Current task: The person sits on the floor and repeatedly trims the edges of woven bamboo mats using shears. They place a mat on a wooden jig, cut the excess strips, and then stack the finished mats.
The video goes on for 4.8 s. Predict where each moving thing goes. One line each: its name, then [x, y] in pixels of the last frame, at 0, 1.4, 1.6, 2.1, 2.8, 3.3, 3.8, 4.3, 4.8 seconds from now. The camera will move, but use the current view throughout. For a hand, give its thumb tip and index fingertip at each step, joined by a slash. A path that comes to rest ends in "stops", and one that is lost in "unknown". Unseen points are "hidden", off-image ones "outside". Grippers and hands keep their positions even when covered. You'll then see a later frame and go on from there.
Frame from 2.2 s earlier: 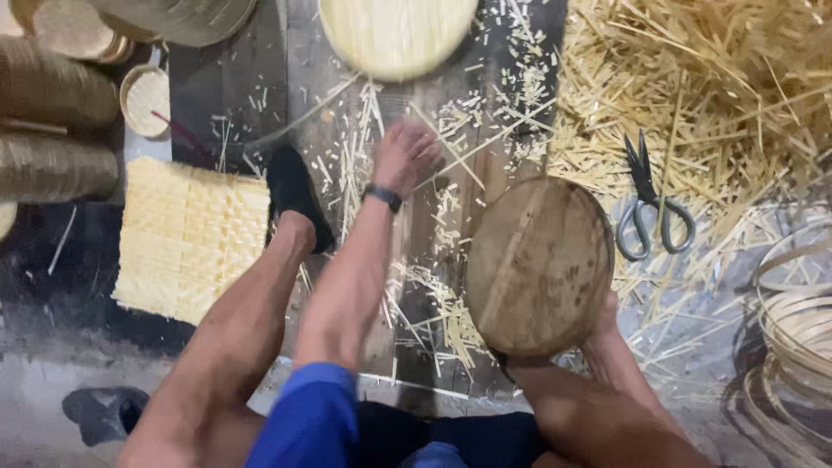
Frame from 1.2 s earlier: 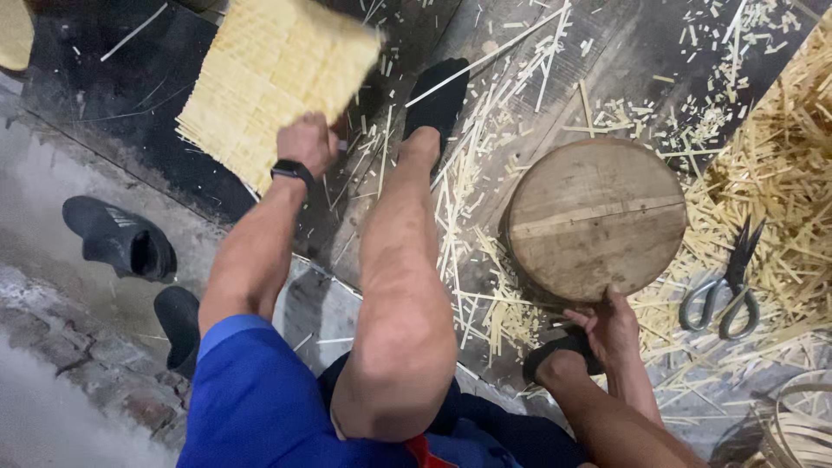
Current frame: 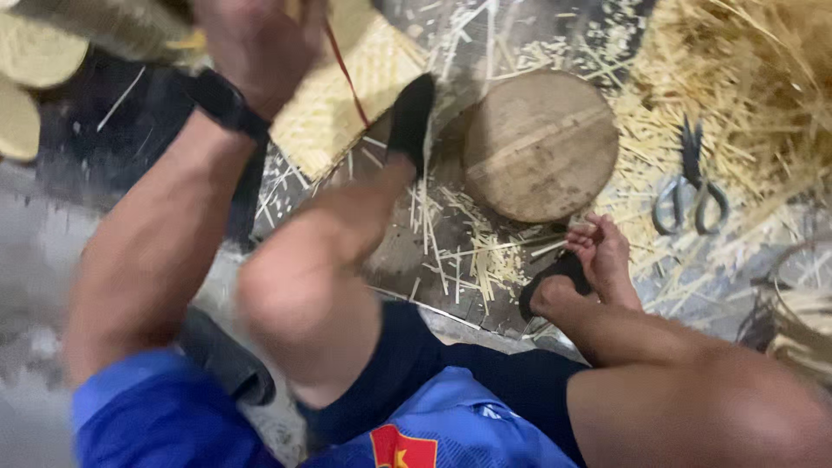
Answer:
single woven bamboo mat: hidden [543, 153] [592, 182] [542, 145] [526, 141] [537, 171] stops
bamboo hoop: hidden hidden hidden hidden outside outside [658, 122] [567, 135] [556, 135]
right hand: [609, 216]/[587, 219] [529, 200]/[545, 159] [525, 201]/[541, 160] [550, 191]/[569, 151] outside outside [831, 105]/[797, 89] [722, 129]/[712, 103] [686, 162]/[700, 131]

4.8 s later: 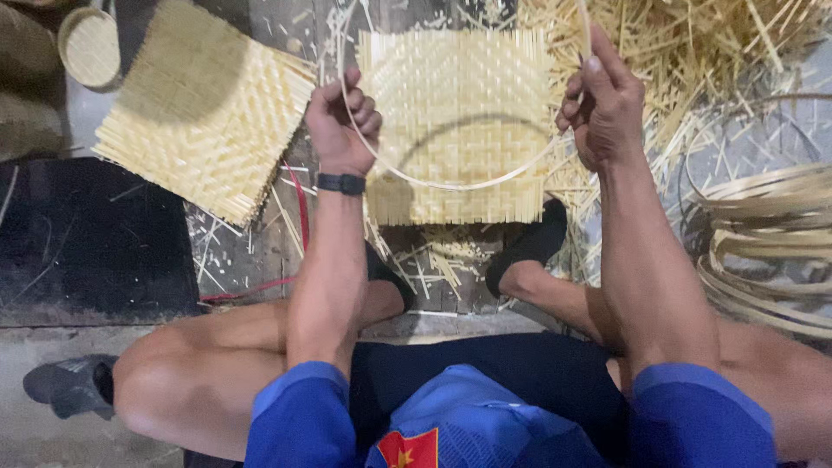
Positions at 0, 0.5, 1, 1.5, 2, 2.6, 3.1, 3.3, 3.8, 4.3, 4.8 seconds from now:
single woven bamboo mat: [454, 126] [454, 126] [454, 126] [454, 126] [454, 126] [451, 112] [452, 126] [453, 126] [451, 133] [449, 147] [449, 145]
bamboo hoop: [462, 72] [449, 125] [450, 131] [454, 130] [452, 130] [458, 140] [456, 142] [453, 141] [449, 146] [453, 152] [457, 147]
left hand: [336, 82]/[352, 85] [360, 118]/[354, 113] [370, 137]/[363, 128] [376, 140]/[370, 135] [378, 127]/[368, 117] [436, 45]/[434, 48] [446, 39]/[434, 57] [445, 35]/[432, 50] [438, 43]/[415, 44] [377, 84]/[381, 119] [370, 87]/[375, 114]
right hand: [590, 62]/[593, 28] [535, 108]/[537, 83] [529, 115]/[533, 110] [535, 118]/[538, 114] [509, 129]/[524, 103] [421, 164]/[421, 137] [471, 49]/[474, 58] [512, 53]/[511, 77] [491, 33]/[498, 37] [390, 68]/[435, 85] [383, 70]/[403, 74]

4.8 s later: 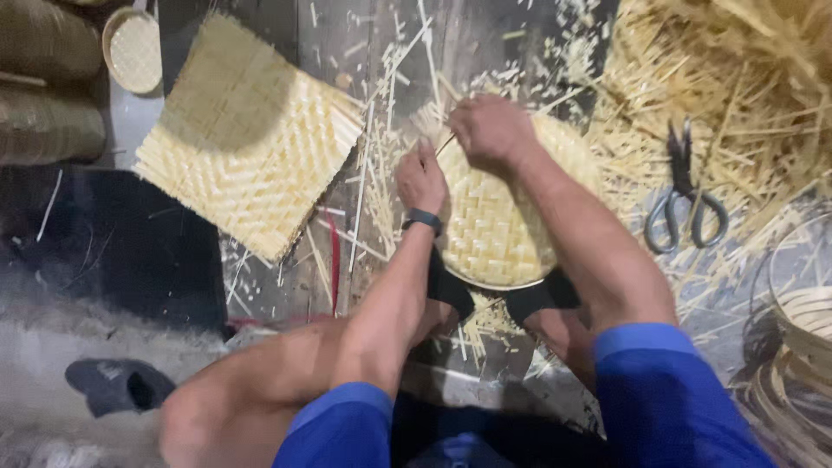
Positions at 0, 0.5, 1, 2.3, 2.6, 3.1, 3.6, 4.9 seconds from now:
single woven bamboo mat: [504, 202] [509, 202] [524, 167] [571, 270] [552, 301] [534, 287] [453, 247] [520, 276]
bamboo hoop: [512, 198] [517, 199] [524, 170] [526, 182] [534, 194] [522, 191] [515, 178] [515, 186]
metal shears: [684, 190] [684, 190] [684, 190] [684, 190] [684, 190] [680, 178] [634, 235] [592, 162]
left hand: [427, 138]/[428, 157] [424, 142]/[426, 159] [413, 129]/[411, 136] [502, 198]/[461, 162] [497, 210]/[469, 164] [565, 194]/[511, 151] [553, 219]/[567, 162] [516, 247]/[567, 209]
right hand: [444, 124]/[465, 123] [444, 138]/[472, 130] [756, 238]/[773, 231] [551, 186]/[574, 136] [557, 207]/[577, 159] [665, 213]/[702, 198] [624, 242]/[641, 234] [619, 189]/[629, 179]

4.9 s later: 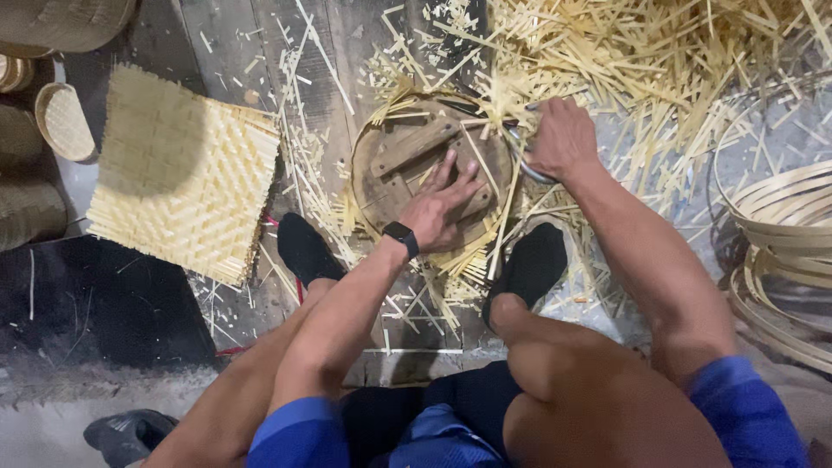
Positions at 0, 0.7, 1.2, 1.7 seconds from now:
single woven bamboo mat: [462, 256] [388, 247] [373, 240] [360, 232]
metal shears: [507, 126] [549, 129] [520, 127] [512, 128]
left hand: [452, 229]/[483, 181] [476, 215]/[460, 165] [459, 234]/[463, 180] [481, 176]/[421, 141]
right hand: [544, 145]/[552, 132] [553, 144]/[562, 132] [543, 131]/[548, 112] [529, 142]/[548, 116]

